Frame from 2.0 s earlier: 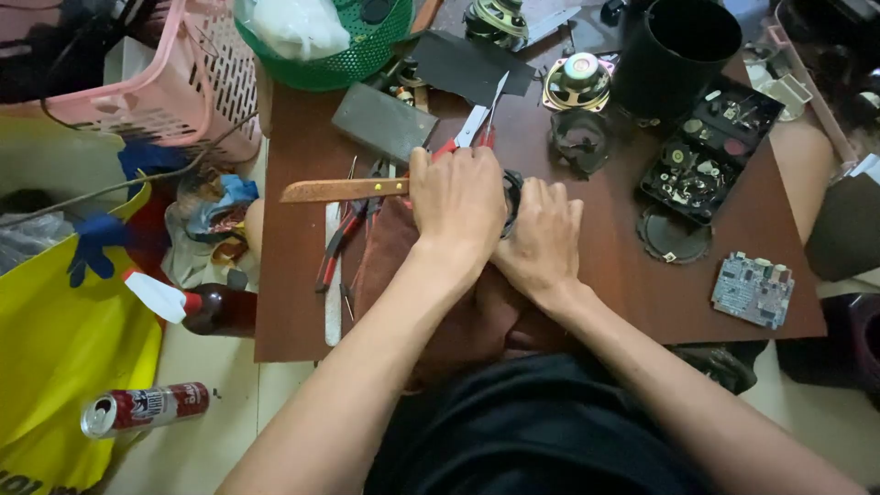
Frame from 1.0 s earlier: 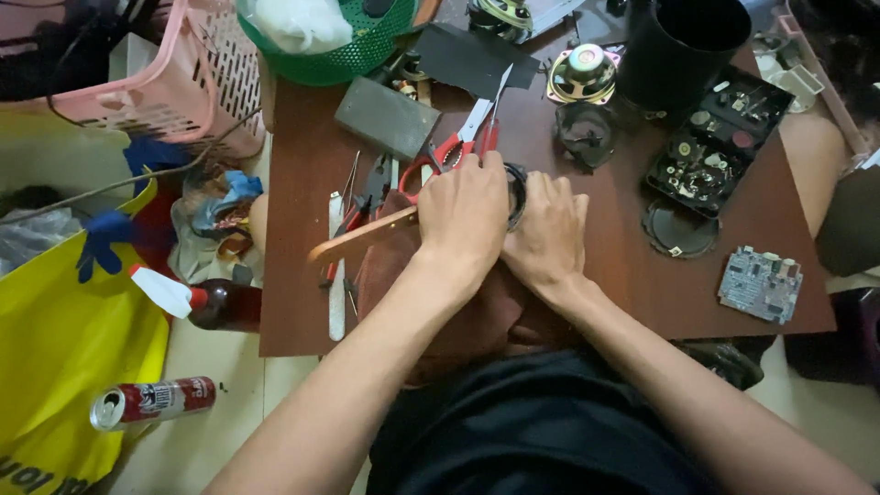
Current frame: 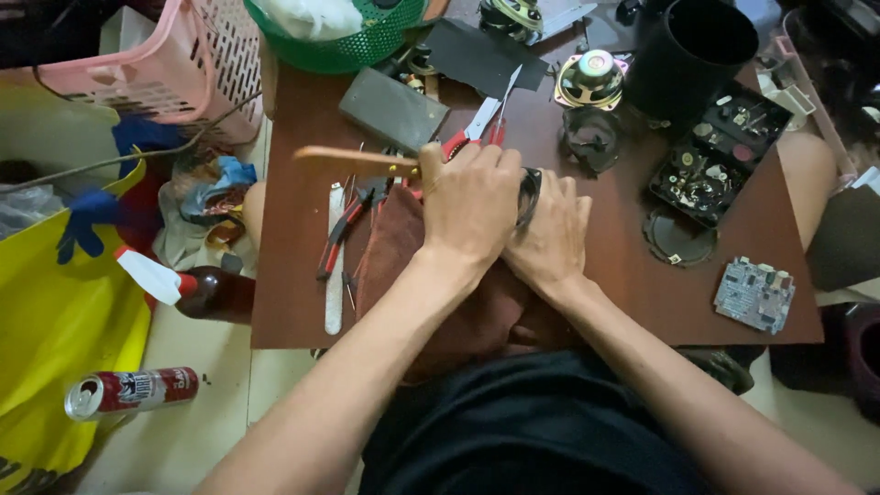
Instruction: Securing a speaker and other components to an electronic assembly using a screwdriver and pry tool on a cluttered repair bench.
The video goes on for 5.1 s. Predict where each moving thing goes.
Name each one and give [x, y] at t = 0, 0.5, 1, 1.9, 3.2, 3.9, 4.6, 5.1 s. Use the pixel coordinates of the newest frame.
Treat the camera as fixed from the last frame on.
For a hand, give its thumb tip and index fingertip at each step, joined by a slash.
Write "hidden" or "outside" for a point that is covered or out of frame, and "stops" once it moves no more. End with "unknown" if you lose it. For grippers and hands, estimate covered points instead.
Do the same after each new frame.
wooden-handled knife: [408, 168] [407, 159] [408, 144] [415, 143] [406, 175] [408, 161] [410, 153] [399, 178]
right hand: [495, 222]/[521, 197] [490, 227]/[521, 198] [481, 231]/[520, 196] [475, 235]/[520, 198] [483, 229]/[519, 196] [477, 232]/[517, 197] [477, 233]/[516, 198] [485, 226]/[520, 197]

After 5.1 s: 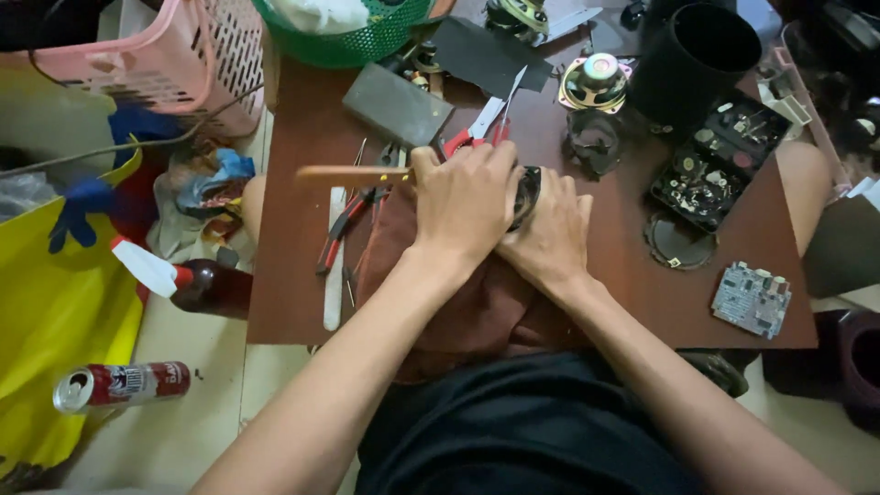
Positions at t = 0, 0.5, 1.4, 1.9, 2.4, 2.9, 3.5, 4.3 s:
wooden-handled knife: [404, 175] [420, 150] [424, 142] [427, 134] [424, 141] [417, 142] [414, 149] [409, 159]
left hand: [519, 170]/[506, 169] [518, 170]/[520, 175] [514, 168]/[519, 174] [518, 166]/[524, 174] [517, 165]/[520, 169] [518, 167]/[518, 166] [517, 169]/[518, 161] [517, 173]/[510, 170]

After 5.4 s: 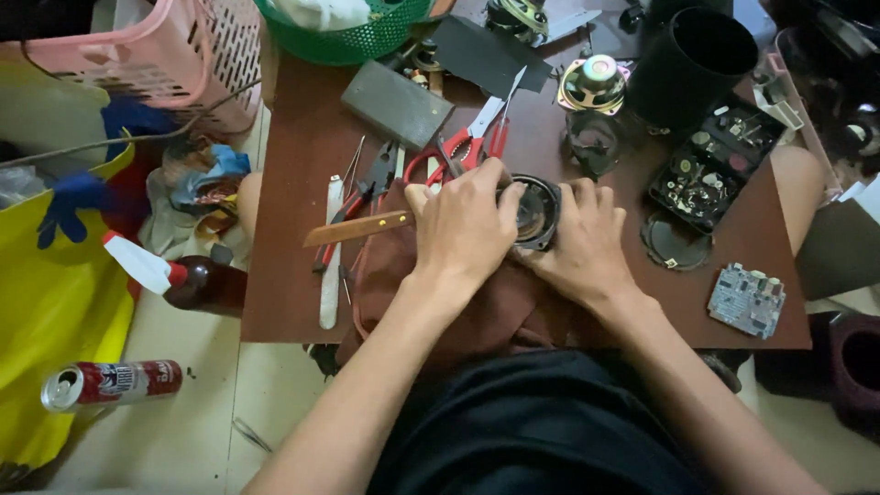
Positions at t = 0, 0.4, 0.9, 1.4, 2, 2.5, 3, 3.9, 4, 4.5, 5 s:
wooden-handled knife: [406, 219] [428, 220] [440, 225] [416, 215] [407, 210] [397, 264] [372, 303] [429, 200] stops
black round speaker frame: [529, 212] [545, 214] [548, 212] [541, 210] [521, 190] [512, 209] [520, 206] [553, 211] [552, 211] [579, 219] [559, 174]
left hand: [516, 192]/[506, 191] [534, 198]/[524, 201] [545, 207]/[540, 206] [524, 194]/[515, 196] [514, 192]/[505, 191] [501, 221]/[488, 216] [479, 250]/[459, 248] [486, 152]/[484, 154] [483, 156]/[481, 156] [572, 189]/[562, 192] [580, 210]/[568, 208]
right hand: [518, 258]/[551, 207] [578, 222]/[570, 203] [570, 192]/[561, 195] [532, 245]/[569, 206] [502, 237]/[543, 157] [521, 261]/[540, 243] [496, 237]/[541, 168] [540, 252]/[582, 207] [538, 248]/[576, 215] [545, 238]/[572, 214] [554, 226]/[572, 223]

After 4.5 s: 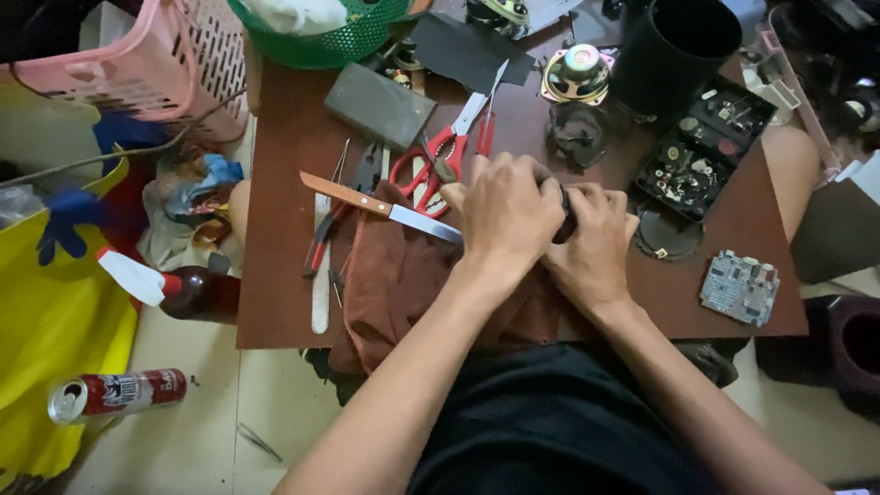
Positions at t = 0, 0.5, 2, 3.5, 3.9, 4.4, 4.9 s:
black round speaker frame: [562, 214] [540, 169] [522, 212] [526, 208] [533, 211] [531, 207] [535, 200]
small dark metal pry tool: [439, 164] [439, 164] [441, 155] hidden hidden [429, 149] hidden
left hand: [552, 185]/[543, 188] [562, 206]/[550, 204] [439, 178]/[443, 166] [492, 185]/[485, 182] [528, 168]/[524, 159] [491, 188]/[479, 189] [516, 169]/[506, 160]
right hand: [531, 234]/[557, 209] [539, 221]/[558, 218] [514, 252]/[547, 213] [512, 258]/[545, 205] [514, 253]/[548, 202] [504, 251]/[566, 152] [500, 235]/[545, 173]

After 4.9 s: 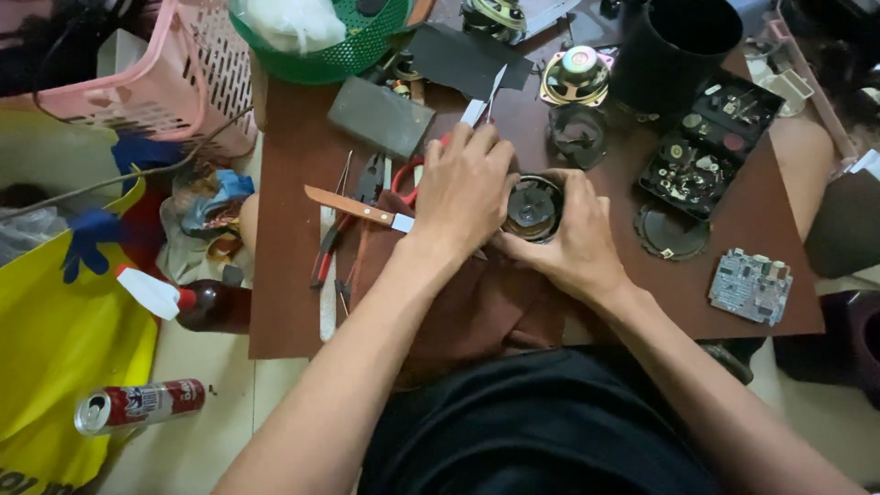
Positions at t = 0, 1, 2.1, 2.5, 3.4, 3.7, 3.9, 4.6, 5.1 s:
wooden-handled knife: [393, 220] [393, 220] [393, 220] [393, 220] [359, 219] [363, 261] [358, 312] [385, 290] [403, 283]
left hand: [513, 176]/[503, 167] [512, 168]/[512, 168] [518, 153]/[512, 144] [480, 134]/[487, 130] [453, 240]/[453, 243] [455, 210]/[457, 201] [472, 211]/[466, 208] [467, 226]/[467, 235] [475, 230]/[476, 234]
right hand: [499, 242]/[543, 179] [492, 237]/[553, 176] [504, 245]/[543, 174] [501, 248]/[546, 175] [502, 237]/[576, 173] [506, 234]/[573, 169] [500, 232]/[567, 164] [486, 242]/[537, 165] [486, 246]/[521, 167]

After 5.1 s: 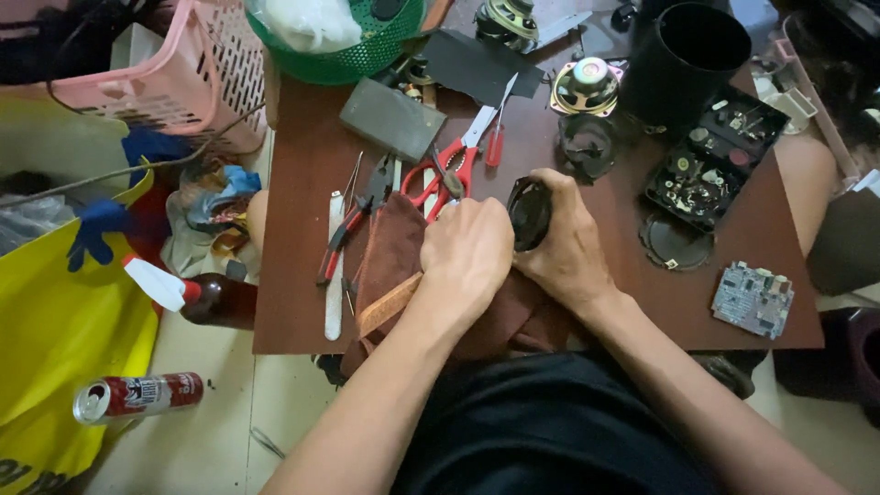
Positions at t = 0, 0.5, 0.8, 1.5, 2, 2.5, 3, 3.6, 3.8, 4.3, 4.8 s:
wooden-handled knife: [417, 282] [405, 266] [410, 267] [408, 267] [407, 259] [396, 271] [384, 285] [400, 251] [404, 251] [410, 229] [414, 225]
black round speaker frame: [529, 213] [524, 202] [526, 204] [524, 204] [524, 202] [539, 208] [539, 207] [540, 206] [539, 205] [543, 201] [546, 202]
left hand: [485, 232]/[486, 237] [482, 224]/[481, 235] [486, 225]/[486, 230] [483, 219]/[484, 229] [482, 215]/[482, 222] [481, 213]/[474, 225] [479, 218]/[472, 225] [480, 210]/[482, 218] [483, 213]/[485, 215] [488, 200]/[488, 201] [493, 194]/[498, 199]
right hand: [495, 250]/[532, 173] [497, 235]/[524, 164] [502, 245]/[523, 167] [499, 236]/[522, 167] [498, 241]/[522, 167] [503, 250]/[551, 160] [504, 241]/[558, 168] [511, 238]/[551, 161] [510, 236]/[553, 162] [514, 234]/[556, 163] [514, 232]/[564, 160]

